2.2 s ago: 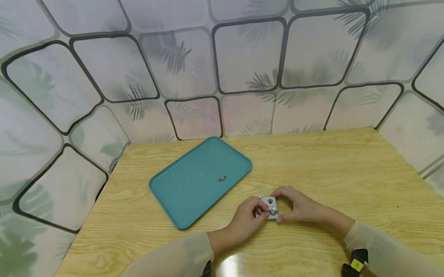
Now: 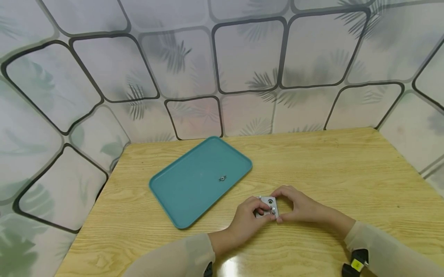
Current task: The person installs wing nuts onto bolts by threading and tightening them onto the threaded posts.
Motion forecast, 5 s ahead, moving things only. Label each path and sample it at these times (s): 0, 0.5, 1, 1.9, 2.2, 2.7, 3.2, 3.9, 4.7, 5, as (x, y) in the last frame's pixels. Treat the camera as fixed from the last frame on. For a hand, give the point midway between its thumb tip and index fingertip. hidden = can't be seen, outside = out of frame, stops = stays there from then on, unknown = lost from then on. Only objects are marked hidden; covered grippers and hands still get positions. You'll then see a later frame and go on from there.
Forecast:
small metal wing nut: (222, 178) (222, 178) (222, 178) (222, 178) (222, 178) (222, 178) (222, 178) (223, 177) (228, 180) (236, 186)
left hand: (272, 213) (272, 214) (267, 207) (245, 191) (232, 184) (218, 173) (219, 177) (220, 178) (227, 180) (234, 185)

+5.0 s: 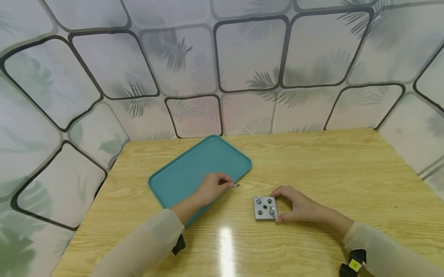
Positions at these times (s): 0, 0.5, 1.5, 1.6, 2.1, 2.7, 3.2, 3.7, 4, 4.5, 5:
small metal wing nut: (236, 185) (247, 192) (259, 195) (261, 196) (259, 196) (268, 195) (271, 198) (271, 199) (270, 198) (269, 197) (268, 193)
left hand: (234, 185) (245, 192) (258, 195) (258, 195) (258, 192) (264, 188) (270, 197) (269, 199) (269, 199) (269, 198) (267, 190)

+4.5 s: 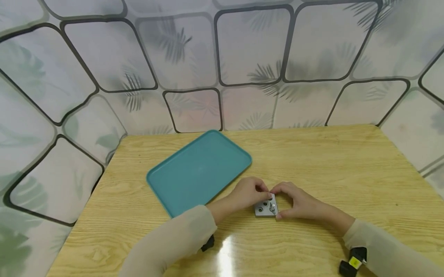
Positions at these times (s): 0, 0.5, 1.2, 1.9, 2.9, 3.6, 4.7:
small metal wing nut: (270, 195) (270, 191) (260, 192) stops
left hand: (269, 195) (268, 187) (258, 192) (259, 193) (259, 192) (263, 193) (260, 188)

